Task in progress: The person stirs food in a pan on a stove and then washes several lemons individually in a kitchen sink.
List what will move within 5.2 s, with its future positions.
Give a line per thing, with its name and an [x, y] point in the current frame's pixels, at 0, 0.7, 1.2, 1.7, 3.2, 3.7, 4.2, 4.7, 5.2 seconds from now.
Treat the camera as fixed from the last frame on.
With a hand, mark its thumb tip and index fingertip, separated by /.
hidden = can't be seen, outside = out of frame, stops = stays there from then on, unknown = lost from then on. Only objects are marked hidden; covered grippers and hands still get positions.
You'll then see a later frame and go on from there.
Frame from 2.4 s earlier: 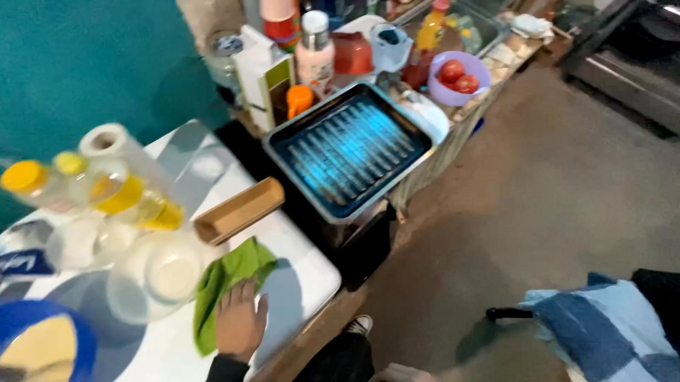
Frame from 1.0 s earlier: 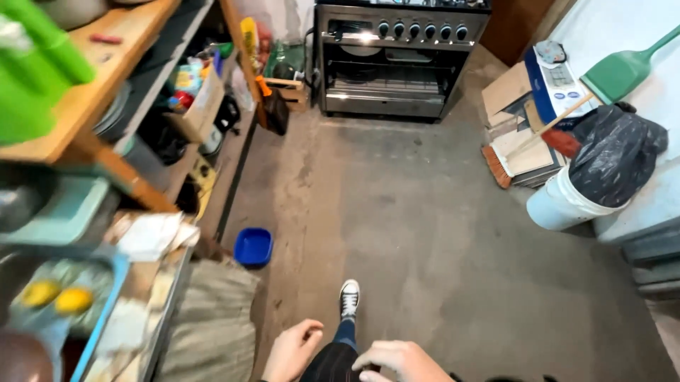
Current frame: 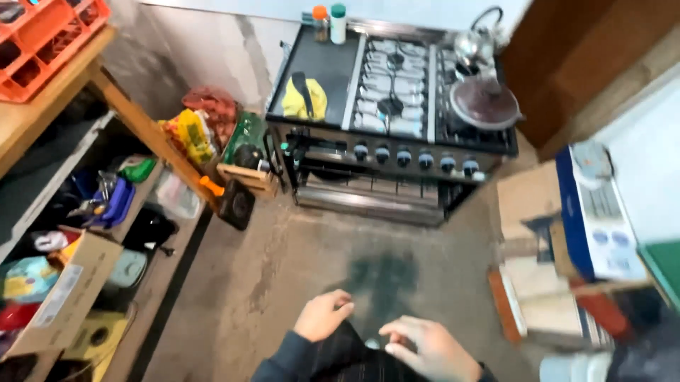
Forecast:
yellow cloth: [305, 100] [305, 100] [302, 105] [393, 62] [498, 97] [502, 91] [505, 85] stops
black spatula: [304, 93] [304, 93] [313, 97] [440, 68] [568, 102] [568, 102] [568, 106] [566, 107] [564, 110]
round maroon pan lid: [484, 103] [484, 103] [484, 103] [484, 103] [484, 110] [489, 101] [494, 95] stops
left hand: [351, 314]/[347, 310] [300, 151]/[296, 146] [303, 119]/[281, 121] [387, 75]/[381, 68] [493, 108]/[490, 83] [497, 106]/[496, 78] [499, 99]/[493, 73] [499, 92]/[488, 71] [499, 89]/[486, 70]
right hand: [390, 349]/[384, 335] [331, 123]/[327, 126] [320, 126]/[317, 125] [445, 127]/[438, 124] [559, 148]/[544, 153] [556, 149]/[542, 154] [557, 151]/[544, 156] stops

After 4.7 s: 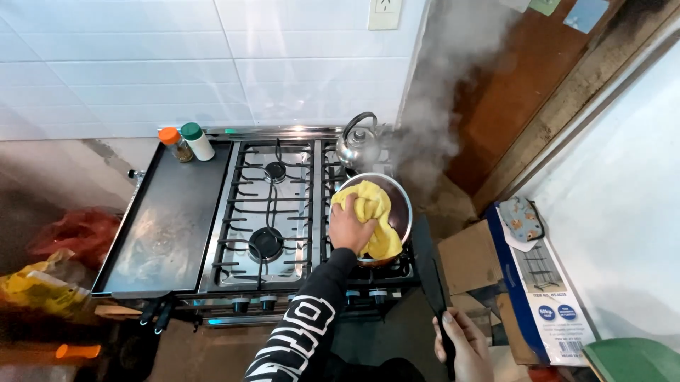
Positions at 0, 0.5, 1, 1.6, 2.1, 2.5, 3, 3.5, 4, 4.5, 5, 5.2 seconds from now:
yellow cloth: [372, 216] [371, 216] [371, 217] [370, 216] [357, 213] [342, 210] [334, 208] [332, 209] [334, 213] [340, 219] [340, 229] [339, 230]
black spatula: [435, 289] [435, 290] [438, 290] [450, 285] [413, 240] [390, 226] [385, 241] [373, 250] [381, 245] [381, 248] [387, 245] [391, 244]
round maroon pan lid: [371, 216] [371, 216] [371, 217] [371, 216] [368, 206] [354, 201] [345, 198] [342, 200] [346, 201] [352, 209] [351, 219] [350, 221]
left hand: [374, 222]/[357, 196] [372, 219]/[353, 196] [373, 220]/[353, 195] [370, 218]/[348, 194] [352, 205]/[329, 195] [336, 203]/[319, 197] [326, 199]/[313, 191] [323, 200]/[314, 192] [326, 203]/[318, 196] [332, 211]/[322, 205] [331, 220]/[320, 215] [330, 222]/[320, 218]
right hand: [449, 314]/[437, 316] [449, 313]/[441, 315] [450, 313]/[443, 317] [458, 307]/[450, 307] [428, 247]/[425, 239] [401, 238]/[399, 233] [399, 252]/[392, 241] [386, 256]/[385, 247] [398, 254]/[397, 247] [389, 260]/[386, 248] [393, 252]/[390, 241] [407, 246]/[401, 236]

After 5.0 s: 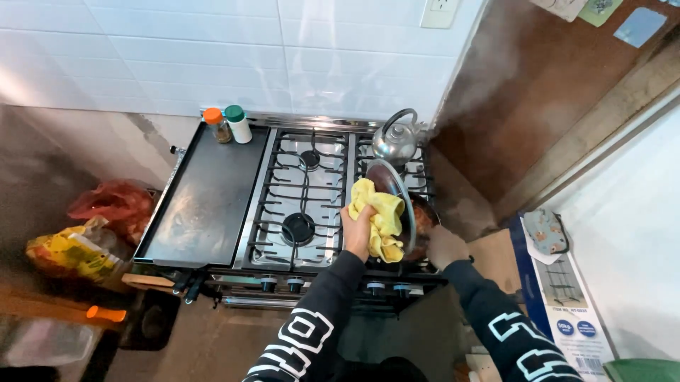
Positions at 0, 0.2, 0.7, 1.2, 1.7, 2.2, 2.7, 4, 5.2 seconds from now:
yellow cloth: [379, 216] [378, 218] [374, 234] [375, 246] [367, 258] stops
black spatula: [423, 237] [427, 236] [423, 211] [420, 199] [407, 238] [408, 224] [415, 223] [413, 218] [409, 222]
round maroon pan lid: [391, 208] [390, 209] [387, 223] [385, 230] [377, 241] [378, 240] stops
left hand: [371, 207]/[358, 202] [370, 209]/[358, 205] [365, 225]/[356, 220] [363, 232]/[356, 228] [354, 245]/[352, 237] [352, 242]/[354, 236] [355, 240]/[361, 236] [353, 235]/[362, 232] [346, 237]/[358, 233]
right hand: [426, 245]/[423, 234] [440, 240]/[435, 231] [442, 215]/[434, 211] [433, 206]/[429, 205] [421, 244]/[426, 243] [417, 230]/[420, 230] [427, 232]/[429, 228] [429, 229]/[426, 223] [422, 231]/[420, 227]

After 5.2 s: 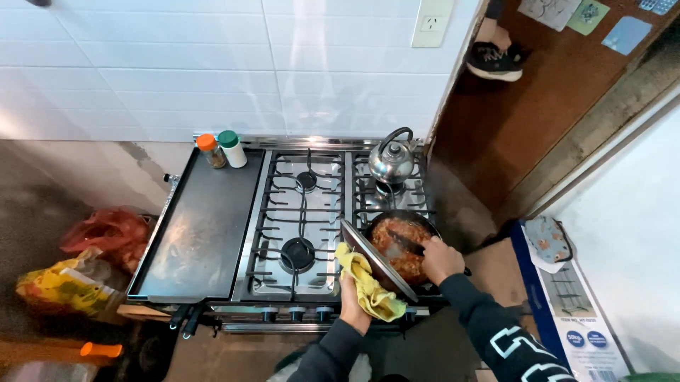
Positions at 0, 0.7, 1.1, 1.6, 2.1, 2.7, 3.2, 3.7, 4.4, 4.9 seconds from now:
black spatula: [412, 246] [418, 251] [418, 250] [415, 262] [407, 233] [406, 220] [418, 259] [426, 242] [430, 246] [437, 250]
right hand: [427, 255]/[424, 251] [431, 258]/[431, 256] [432, 259]/[428, 254] [430, 267]/[424, 262] [422, 239]/[414, 235] [419, 229]/[416, 229] [433, 260]/[423, 254] [445, 250]/[434, 240] [444, 259]/[438, 246] [450, 258]/[444, 247]

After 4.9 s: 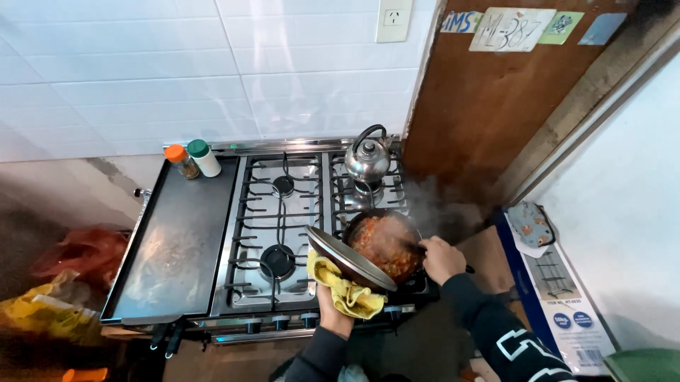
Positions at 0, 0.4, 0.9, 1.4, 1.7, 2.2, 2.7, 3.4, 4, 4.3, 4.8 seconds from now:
yellow cloth: [345, 288] [344, 286] [343, 290] [342, 286] [339, 288] [335, 288] [338, 290] [334, 289] [333, 293] [330, 295] [328, 290]
black spatula: [413, 248] [409, 236] [401, 254] [405, 253] [404, 262] [396, 243] [389, 258] [417, 241] [413, 239] [409, 223] [404, 244]
round maroon pan lid: [352, 259] [350, 257] [348, 261] [349, 259] [346, 259] [343, 260] [346, 262] [339, 260] [338, 263] [336, 265] [333, 261]
left hand: [324, 268]/[337, 257] [324, 266]/[336, 256] [321, 267]/[333, 256] [322, 268]/[335, 258] [319, 267]/[333, 256] [316, 270]/[331, 258] [318, 269]/[334, 259] [315, 271]/[329, 260] [314, 276]/[328, 265] [309, 276]/[326, 265] [307, 272]/[322, 260]
right hand: [426, 256]/[421, 245] [423, 244]/[416, 236] [417, 256]/[412, 248] [421, 257]/[413, 250] [417, 259]/[410, 252] [410, 252]/[404, 243] [402, 263]/[401, 254] [425, 254]/[425, 244] [422, 251]/[421, 240] [416, 235]/[412, 230] [413, 253]/[410, 244]

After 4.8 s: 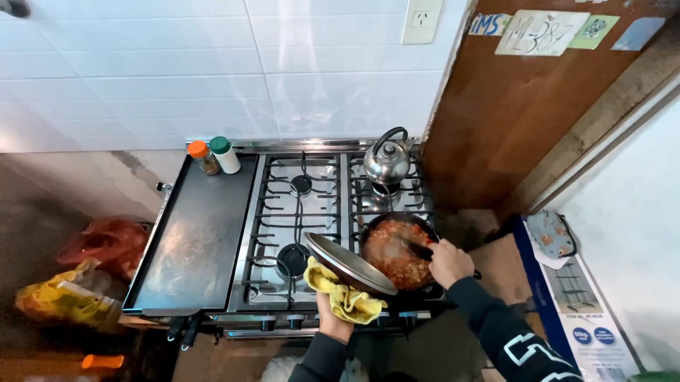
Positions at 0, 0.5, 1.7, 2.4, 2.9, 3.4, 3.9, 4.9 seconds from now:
black spatula: [423, 251] [430, 235] [402, 223] [396, 267] [413, 259] [417, 246] [428, 243] [414, 266]
right hand: [432, 262]/[429, 252] [440, 247]/[440, 245] [416, 225]/[416, 229] [412, 271]/[411, 266] [425, 267]/[422, 259] [444, 238]/[433, 239] [442, 249]/[435, 245] [429, 275]/[426, 263]

